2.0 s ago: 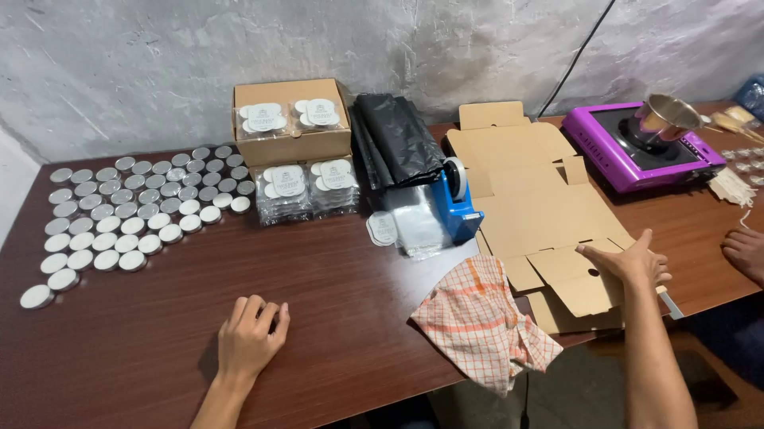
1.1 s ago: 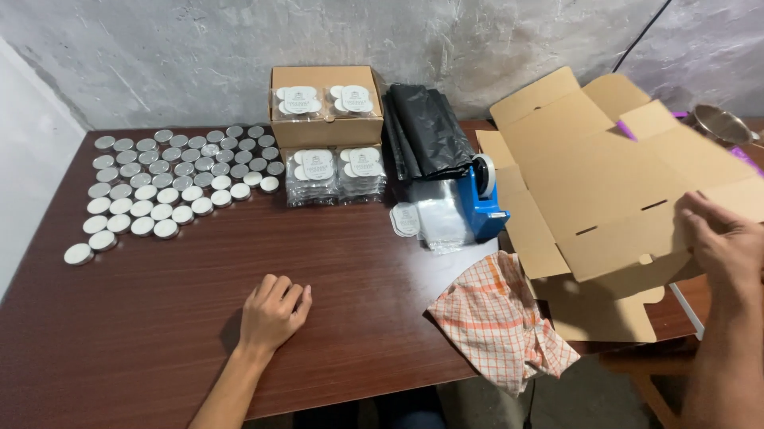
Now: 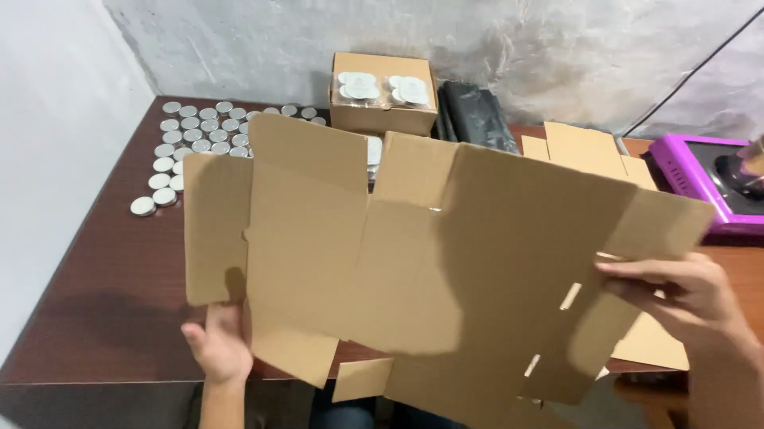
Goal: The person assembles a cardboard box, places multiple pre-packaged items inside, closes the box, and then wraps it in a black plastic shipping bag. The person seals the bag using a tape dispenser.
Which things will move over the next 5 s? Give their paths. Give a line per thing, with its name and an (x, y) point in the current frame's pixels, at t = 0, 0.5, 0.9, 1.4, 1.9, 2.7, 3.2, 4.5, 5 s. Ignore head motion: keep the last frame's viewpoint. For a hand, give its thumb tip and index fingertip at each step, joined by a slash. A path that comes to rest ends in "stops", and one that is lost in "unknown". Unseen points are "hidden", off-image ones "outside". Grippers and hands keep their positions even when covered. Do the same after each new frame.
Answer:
brown die-cut cardboard mailer box: (436, 274) (355, 291) (347, 289) (345, 286) (338, 283) (347, 294) stops
left hand: (185, 329)/(229, 266) (193, 327)/(184, 324) (189, 327)/(95, 326) (352, 380)/(326, 355) (359, 355)/(341, 352) (350, 370)/(330, 356) (343, 374)/(327, 358) (307, 249)/(295, 216) (353, 231)/(362, 195)
right hand: (611, 291)/(604, 270) (446, 239)/(432, 227) (414, 372)/(404, 316) (413, 370)/(392, 354) (401, 355)/(419, 321) (444, 349)/(441, 359) (448, 342)/(459, 314) (403, 352)/(422, 318) (405, 351)/(424, 317)

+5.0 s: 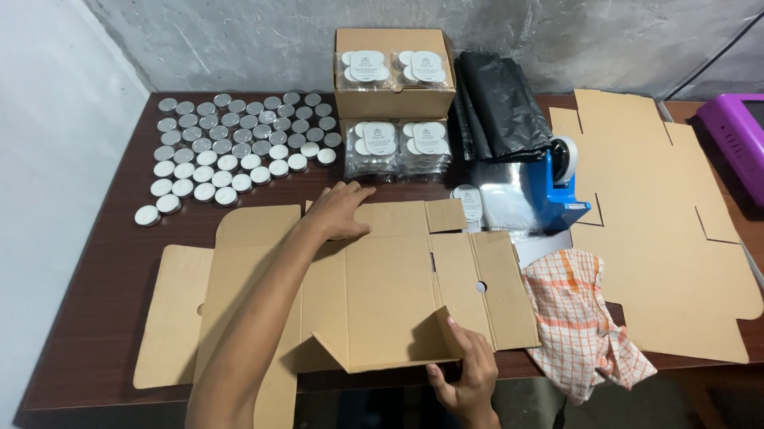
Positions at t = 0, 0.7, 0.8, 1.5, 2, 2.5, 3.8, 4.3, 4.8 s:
brown die-cut cardboard mailer box: (368, 298) (368, 298) (367, 297) (366, 301) (366, 314) (368, 315) (355, 314) (368, 316) (367, 314)
left hand: (367, 229)/(374, 188) (381, 233)/(390, 194) (396, 219)/(392, 202) (402, 213)/(438, 217) (396, 244)/(438, 227) (404, 243)/(436, 230) (302, 244)/(298, 213) (333, 256)/(347, 239) (333, 251)/(348, 234)
right hand: (431, 361)/(450, 324) (431, 360)/(450, 321) (431, 361)/(450, 323) (459, 357)/(455, 320) (463, 369)/(454, 340) (453, 369)/(462, 340) (412, 379)/(439, 352) (445, 387)/(444, 324) (465, 345)/(454, 343)

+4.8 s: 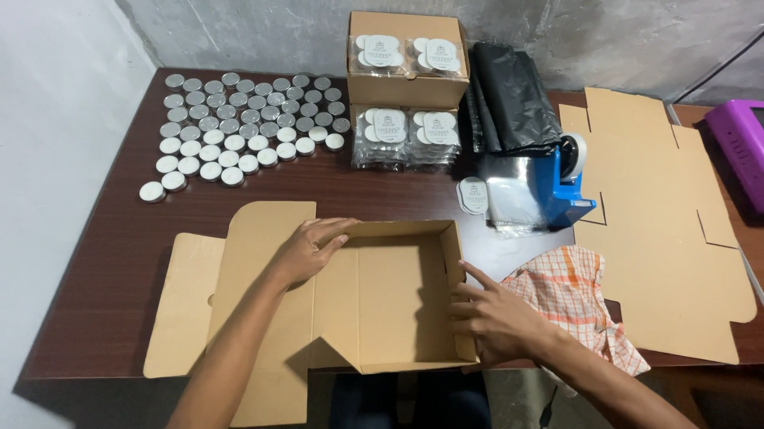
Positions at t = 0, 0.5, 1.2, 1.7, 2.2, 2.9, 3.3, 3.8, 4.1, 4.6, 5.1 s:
brown die-cut cardboard mailer box: (372, 302) (373, 300) (394, 286) (388, 273) (387, 259) stops
clear pack of tealight candles: (436, 129) (436, 129) (436, 129) (436, 129) (436, 129) (439, 129) (445, 160) (445, 280) (436, 289) (443, 282) (443, 282)
left hand: (342, 238)/(357, 222) (342, 239)/(356, 227) (373, 234)/(360, 191) (313, 251)/(294, 219) (311, 240)/(296, 209) (285, 233)/(294, 212) stops
right hand: (469, 337)/(458, 335) (481, 302)/(454, 276) (508, 257)/(484, 244) (464, 281)/(464, 256) (483, 168)/(491, 161) (454, 129)/(462, 132) (467, 155)/(471, 153) (457, 262)/(439, 246) (436, 284)/(427, 290) (427, 227)/(424, 221) (440, 130)/(459, 147)

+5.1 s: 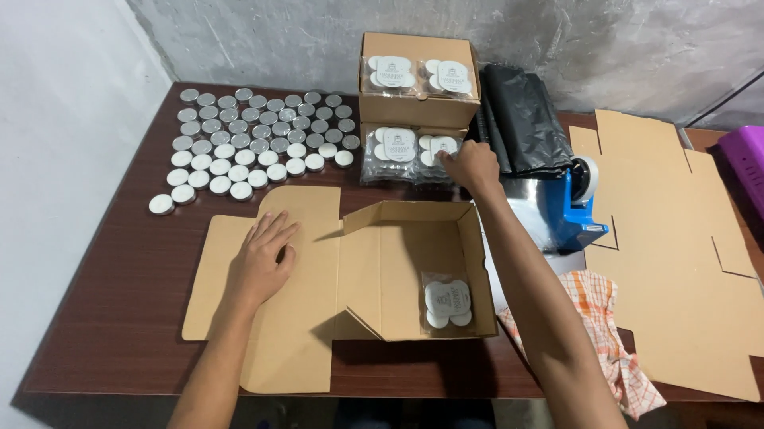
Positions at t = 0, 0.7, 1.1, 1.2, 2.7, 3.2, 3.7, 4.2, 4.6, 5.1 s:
clear pack of tealight candles: (438, 150) (456, 165) (444, 251) stops
clear pack of tealight candles: (394, 144) (394, 144) (394, 144) (394, 144) (394, 144) (394, 144) (394, 144) (394, 144) (394, 146) (430, 210)
right hand: (446, 148)/(465, 166) (474, 157)/(468, 130) (438, 229)/(424, 229) (441, 230)/(425, 229) (420, 300)/(416, 296) (420, 274)/(418, 259) (419, 292)/(418, 252) (415, 171)/(420, 162) (403, 158)/(419, 158) (448, 227)/(444, 181)

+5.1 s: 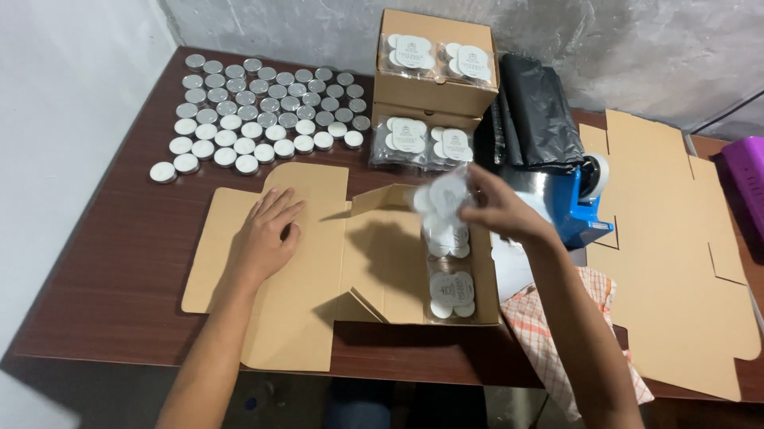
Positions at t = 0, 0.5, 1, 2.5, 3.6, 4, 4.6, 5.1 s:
clear pack of tealight candles: (442, 198) (449, 291) (447, 296) (456, 291) stops
clear pack of tealight candles: (405, 136) (405, 136) (405, 136) (406, 137) (448, 234) stops
right hand: (459, 216)/(458, 169) (468, 280)/(457, 257) (442, 308)/(437, 307) (412, 150)/(428, 150) (459, 219)/(444, 204) (424, 266)/(428, 260) (431, 172)/(430, 165) (444, 154)/(470, 147)

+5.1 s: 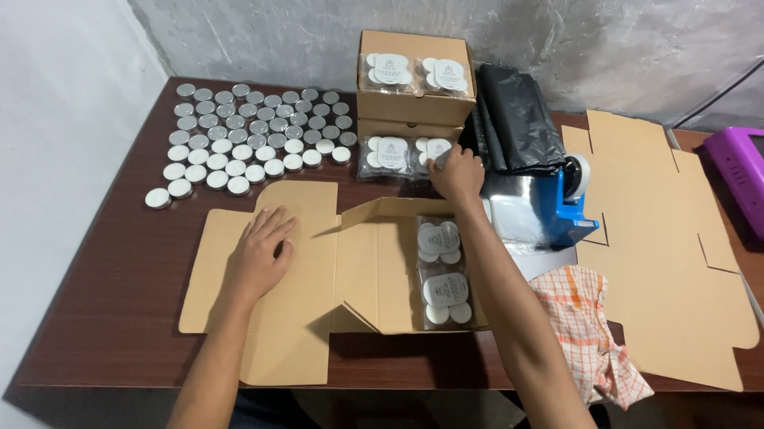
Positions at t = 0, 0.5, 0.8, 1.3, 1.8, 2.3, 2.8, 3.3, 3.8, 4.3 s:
clear pack of tealight candles: (434, 153) (439, 153) (446, 162) (397, 301) (392, 299) (398, 297) stops
clear pack of tealight candles: (388, 154) (388, 154) (388, 154) (388, 154) (388, 154) (388, 154) (388, 152) (407, 140) (389, 244) (388, 246)
right hand: (430, 164)/(455, 155) (442, 156)/(464, 137) (459, 161)/(468, 138) (403, 293)/(370, 275) (391, 314)/(388, 320) (377, 230)/(379, 220) (400, 163)/(419, 162) (421, 143)/(429, 134) (391, 233)/(373, 227) (380, 244)/(361, 247)

